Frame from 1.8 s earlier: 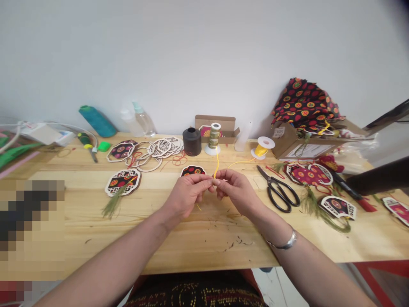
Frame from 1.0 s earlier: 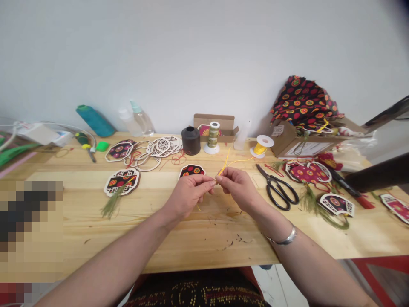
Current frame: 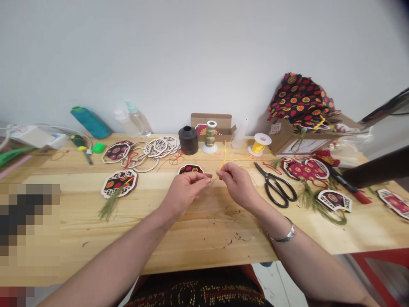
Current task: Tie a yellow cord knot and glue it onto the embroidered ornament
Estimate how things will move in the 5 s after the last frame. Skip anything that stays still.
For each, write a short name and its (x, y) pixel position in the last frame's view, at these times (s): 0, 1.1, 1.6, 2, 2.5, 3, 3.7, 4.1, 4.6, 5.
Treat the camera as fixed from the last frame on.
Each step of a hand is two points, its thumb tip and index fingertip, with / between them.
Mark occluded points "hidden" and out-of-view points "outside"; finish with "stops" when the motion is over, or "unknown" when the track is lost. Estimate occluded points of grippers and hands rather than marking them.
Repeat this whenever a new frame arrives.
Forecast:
yellow cord: (218, 173) (216, 175) (215, 175) (215, 175) (210, 174) (206, 175) (217, 169) (219, 176) (211, 177) (215, 175)
left hand: (211, 179)/(212, 182) (214, 183)/(214, 177) (216, 182)/(215, 185) (215, 183)/(217, 183) (210, 177)/(210, 179) (209, 174)/(208, 176) (212, 180)/(212, 180) (219, 188)/(219, 190) (212, 178)/(213, 180) (215, 181)/(215, 183)
right hand: (218, 172)/(221, 179) (213, 174)/(219, 183) (210, 176)/(219, 185) (213, 178)/(217, 185) (216, 173)/(216, 183) (209, 188)/(208, 190) (218, 167)/(219, 178) (219, 170)/(222, 181) (213, 173)/(209, 180) (213, 176)/(219, 181)

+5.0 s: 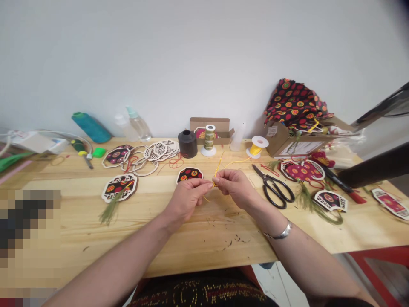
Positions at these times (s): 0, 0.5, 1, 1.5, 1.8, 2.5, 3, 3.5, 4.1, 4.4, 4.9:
left hand: (215, 184)/(214, 186) (215, 184)/(215, 186) (215, 185)/(213, 190) (213, 183)/(212, 189) (218, 192)/(217, 196) (217, 192)/(216, 196) (216, 191)/(218, 192) (215, 191)/(217, 193) (211, 187)/(215, 184) (212, 188)/(215, 188) (214, 186)/(217, 185)

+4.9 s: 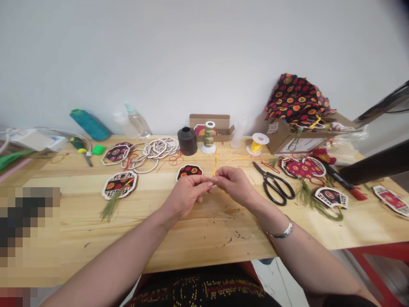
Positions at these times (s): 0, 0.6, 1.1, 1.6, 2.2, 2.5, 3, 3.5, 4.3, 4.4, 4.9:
yellow cord: (215, 175) (212, 177) (207, 178) (207, 177) (213, 175) (215, 177) (213, 175) (214, 176) (218, 174) stops
left hand: (214, 183)/(217, 182) (212, 180)/(213, 182) (208, 175)/(207, 177) (207, 175)/(206, 178) (213, 179)/(214, 180) (214, 180)/(215, 183) (213, 180)/(213, 182) (214, 180)/(213, 183) (215, 187)/(216, 188) (216, 189)/(216, 192) (218, 192)/(214, 195)
right hand: (212, 178)/(218, 184) (215, 174)/(215, 182) (208, 186)/(211, 188) (202, 209)/(208, 211) (211, 174)/(214, 179) (212, 174)/(218, 181) (209, 177)/(215, 181) (211, 178)/(216, 182) (218, 172)/(220, 180) (217, 171)/(220, 179) (214, 173)/(218, 180)

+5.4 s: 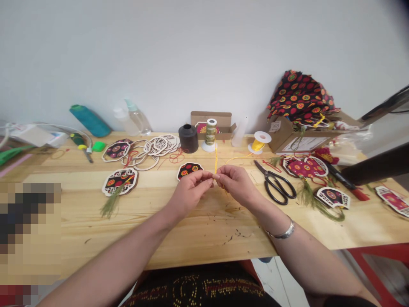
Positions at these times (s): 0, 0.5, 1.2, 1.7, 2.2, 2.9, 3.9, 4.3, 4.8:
yellow cord: (215, 173) (215, 174) (209, 173) (207, 174) (213, 175) (216, 175) (218, 171) stops
left hand: (215, 180)/(217, 178) (215, 181)/(218, 180) (209, 173)/(210, 175) (209, 173)/(209, 175) (214, 176)/(214, 177) (216, 179)/(215, 183) (212, 177)/(212, 178) (217, 187)/(217, 187) (219, 187)/(216, 188)
right hand: (213, 175)/(219, 182) (213, 177)/(218, 183) (215, 174)/(219, 181) (210, 190)/(208, 191) (213, 170)/(212, 179) (213, 172)/(219, 179) (218, 171)/(221, 177) stops

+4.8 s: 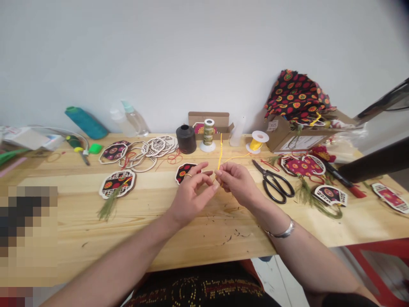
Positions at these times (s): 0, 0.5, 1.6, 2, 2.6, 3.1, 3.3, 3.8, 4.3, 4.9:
yellow cord: (218, 171) (214, 175) (213, 175) (213, 175) (211, 176) (206, 175) (205, 175) (208, 174) (215, 174) (213, 174)
left hand: (217, 188)/(214, 188) (214, 181)/(215, 178) (214, 181)/(214, 182) (213, 182)/(215, 182) (211, 179)/(213, 180) (206, 172)/(206, 174) (206, 173)/(207, 176) (209, 175)/(209, 176) (213, 180)/(214, 182) (212, 179)/(213, 182)
right hand: (214, 170)/(220, 177) (212, 175)/(216, 181) (210, 177)/(215, 181) (210, 178)/(215, 182) (213, 172)/(214, 181) (208, 183)/(210, 185) (207, 189)/(208, 192) (216, 169)/(213, 175) (211, 173)/(217, 178) (209, 177)/(213, 179)

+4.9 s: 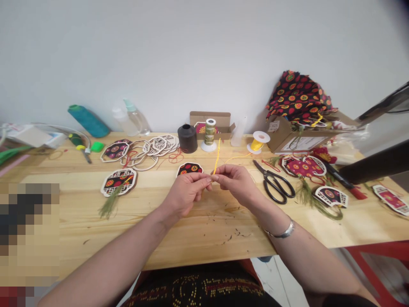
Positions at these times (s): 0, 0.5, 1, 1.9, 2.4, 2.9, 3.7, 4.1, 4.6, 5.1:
yellow cord: (214, 173) (214, 175) (218, 171) (216, 173) (215, 174) (215, 175) (208, 173) (206, 174) (211, 174) (216, 172)
left hand: (214, 179)/(214, 181) (214, 179)/(215, 182) (212, 178)/(213, 180) (216, 181)/(212, 179) (214, 181)/(217, 180) (214, 181)/(214, 186) (209, 173)/(210, 176) (207, 172)/(208, 176) (212, 176)/(213, 177) (215, 179)/(217, 181)
right hand: (210, 176)/(214, 179) (213, 175)/(217, 179) (218, 170)/(219, 176) (212, 172)/(218, 178) (211, 176)/(216, 181) (210, 176)/(217, 180) (214, 176)/(216, 181) (209, 193)/(208, 197) (212, 170)/(210, 177) (211, 174)/(216, 178)

